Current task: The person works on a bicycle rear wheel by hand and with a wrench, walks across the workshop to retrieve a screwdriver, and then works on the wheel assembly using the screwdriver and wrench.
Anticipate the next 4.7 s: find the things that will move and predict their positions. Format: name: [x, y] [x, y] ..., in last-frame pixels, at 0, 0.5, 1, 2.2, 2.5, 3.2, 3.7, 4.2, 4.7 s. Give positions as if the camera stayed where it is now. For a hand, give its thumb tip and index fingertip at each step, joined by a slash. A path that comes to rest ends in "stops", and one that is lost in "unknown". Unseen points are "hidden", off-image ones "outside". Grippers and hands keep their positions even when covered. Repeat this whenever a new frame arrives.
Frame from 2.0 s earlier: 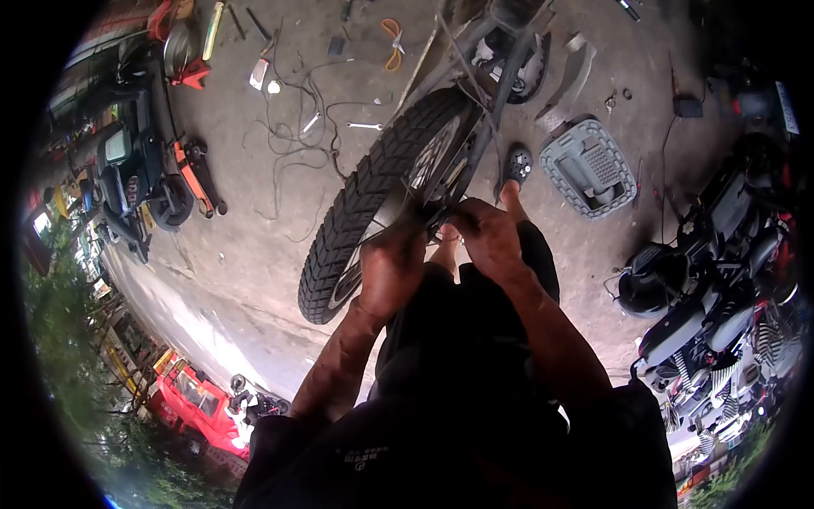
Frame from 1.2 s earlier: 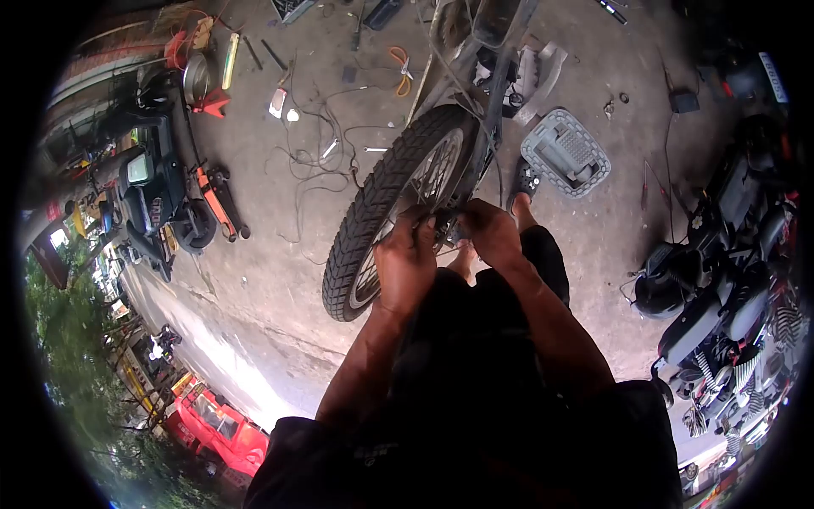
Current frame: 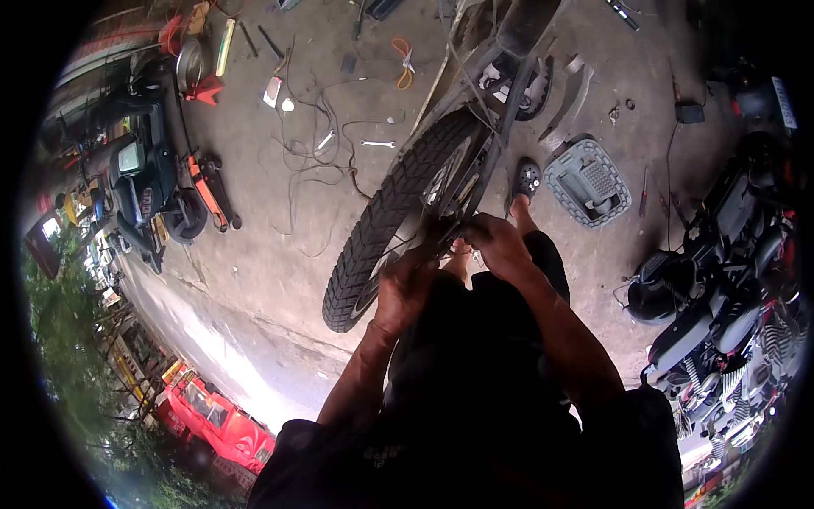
left hand: [431, 260]/[432, 245] [430, 259]/[437, 243] [426, 270]/[427, 249] [422, 255]/[421, 244] [424, 259]/[428, 244] [431, 263]/[431, 247] [487, 199]/[479, 193] [457, 236]/[453, 218] [426, 251]/[424, 238]

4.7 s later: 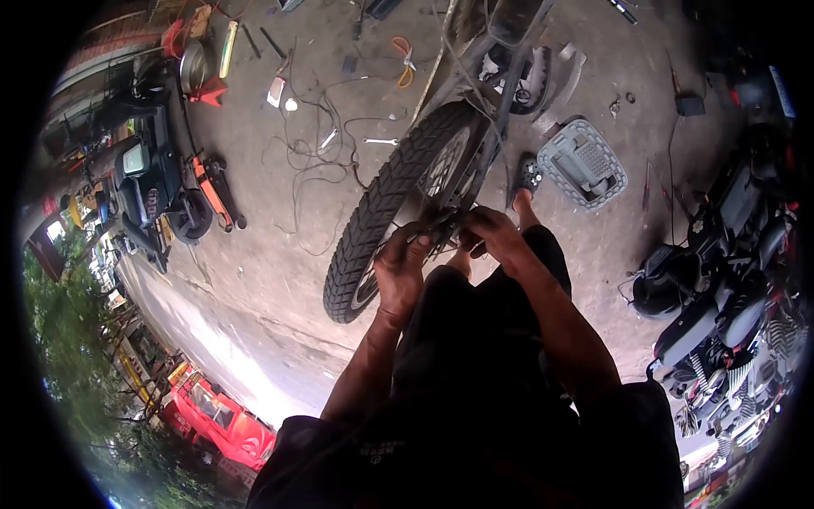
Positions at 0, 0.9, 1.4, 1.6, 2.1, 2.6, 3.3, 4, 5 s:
small silver open-end wrench: hidden hidden hidden hidden hidden hidden hidden [365, 357] [479, 279]
left hand: [424, 237]/[422, 225] [495, 170]/[484, 168] [459, 201]/[451, 192] [455, 213]/[449, 204] [452, 212]/[453, 207] [458, 206]/[452, 207] [437, 264]/[437, 261] [373, 357]/[367, 352] [491, 289]/[487, 276]
right hand: [469, 218]/[461, 225] [464, 225]/[461, 224] [470, 216]/[460, 224] [467, 217]/[463, 225] [473, 216]/[459, 232] [471, 216]/[461, 228] [463, 214]/[469, 200] [447, 222]/[459, 206] [446, 223]/[457, 208]

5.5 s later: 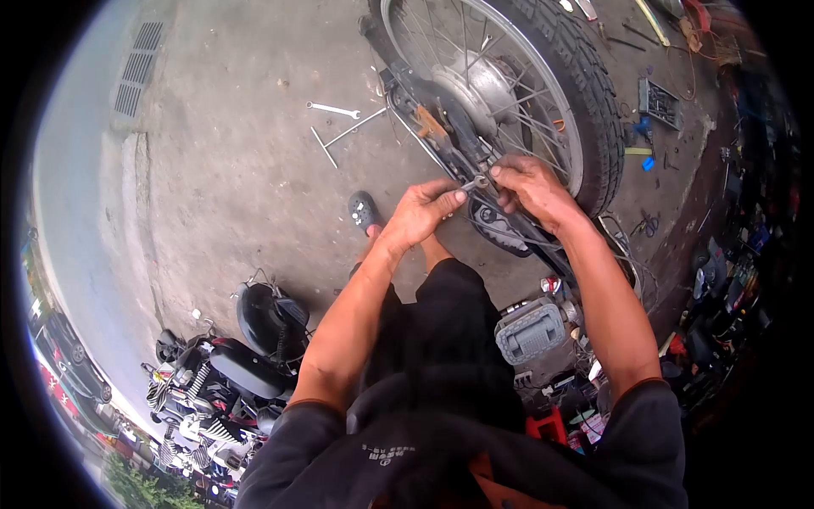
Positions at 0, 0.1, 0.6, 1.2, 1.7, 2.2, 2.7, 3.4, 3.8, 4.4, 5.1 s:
small silver open-end wrench: [466, 187] [459, 187] [453, 180] [455, 170] [462, 189] [480, 209] [460, 229] [442, 231] [236, 217] outside hidden
left hand: [463, 194]/[463, 191] [457, 192]/[457, 190] [459, 189]/[454, 179] [448, 179]/[451, 161] [468, 193]/[465, 191] [478, 199]/[488, 220] [461, 230]/[471, 243] [437, 253]/[442, 240] [228, 242]/[237, 243] [150, 227]/[152, 230] unknown
right hand: [493, 170]/[490, 177] [491, 169]/[490, 179] [491, 169]/[493, 181] [495, 168]/[494, 179] [494, 169]/[493, 179] [495, 166]/[493, 178] [510, 168]/[495, 168] [521, 218]/[530, 194] [356, 314]/[371, 283] [626, 7]/[654, 36] [625, 41]/[644, 150]

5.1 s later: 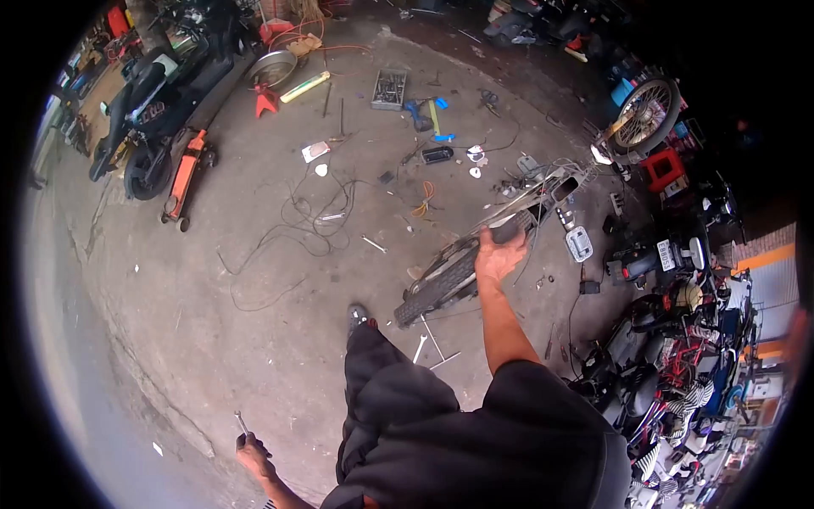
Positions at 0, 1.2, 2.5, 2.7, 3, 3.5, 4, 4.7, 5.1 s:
small silver open-end wrench: [243, 429] [205, 188] [225, 104] [224, 82] [254, 63] [303, 32] [326, 23] outside outside
left hand: [249, 435]/[253, 435] [202, 194]/[204, 197] [225, 106]/[224, 113] [223, 82]/[221, 90] [256, 64]/[255, 66] [304, 34]/[304, 36] [324, 25]/[324, 25] outside outside
right hand: [485, 230]/[523, 230] [347, 318]/[348, 325] outside outside outside outside [409, 2]/[413, 7] [412, 22]/[413, 26] [436, 14]/[435, 17]

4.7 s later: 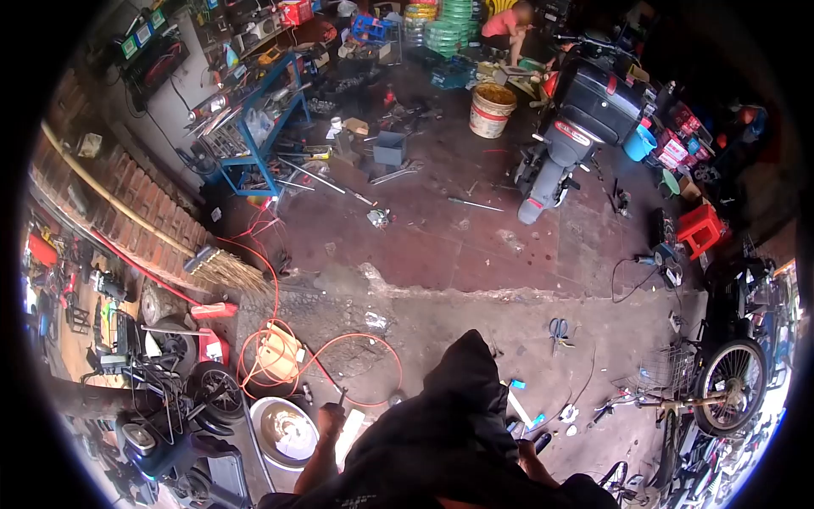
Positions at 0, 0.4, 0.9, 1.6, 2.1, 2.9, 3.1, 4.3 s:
small silver open-end wrench: [341, 400] [357, 332] [386, 191] [408, 83] [439, 57] [444, 91] [443, 94] [391, 43]
long red-handled screwdriver: hidden hidden hidden hidden [389, 120] [389, 120] [390, 120] [391, 55]
left hand: [340, 409]/[341, 413] [357, 349]/[357, 349] [387, 200]/[386, 203] [405, 85]/[405, 86] [432, 68]/[432, 70] [386, 118]/[383, 118] [385, 121]/[382, 122] [393, 59]/[393, 63]
right hand: [506, 441]/[507, 442] [508, 354]/[508, 356] [529, 152]/[527, 156] [451, 74]/[450, 74] [438, 56]/[439, 57] [443, 91]/[442, 91] [443, 92]/[442, 92] [389, 42]/[388, 46]

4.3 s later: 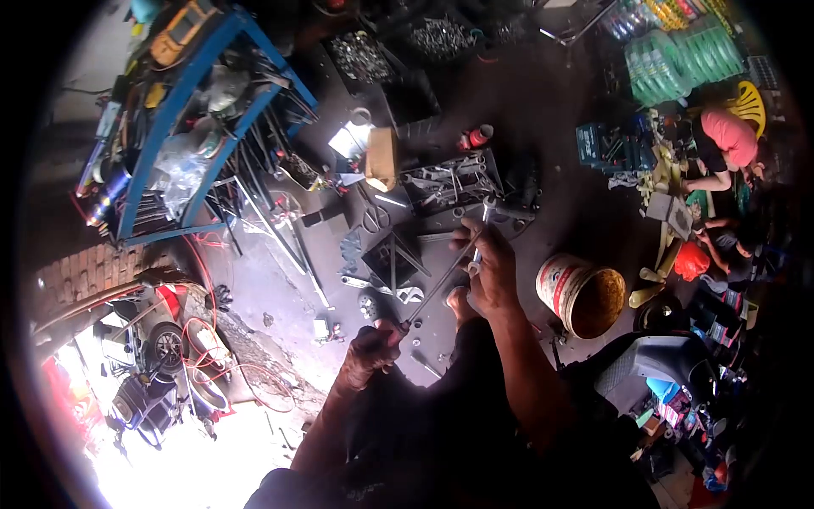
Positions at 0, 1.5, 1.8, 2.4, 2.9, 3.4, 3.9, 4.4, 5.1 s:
small silver open-end wrench: [482, 229] [323, 495] [368, 443] [500, 420] [552, 401] [516, 415] [486, 425] [550, 433] [463, 467]
long red-handled screwdriver: [430, 294] [328, 497] [313, 483] [357, 397] hidden hidden hidden hidden hidden
left hand: [398, 351]/[400, 342] outside/[325, 502] [291, 508]/[289, 495] [343, 408]/[347, 394] [367, 348]/[352, 333] [318, 402]/[317, 400] [293, 406]/[294, 398] [381, 403]/[380, 392] [305, 399]/[303, 391]
right hand: [476, 228]/[467, 222] [326, 500]/[328, 493] [372, 453]/[375, 449] [568, 367]/[565, 372] [567, 383]/[565, 387] [527, 404]/[524, 403] [469, 430]/[471, 429] [551, 427]/[546, 424] [458, 467]/[455, 466]

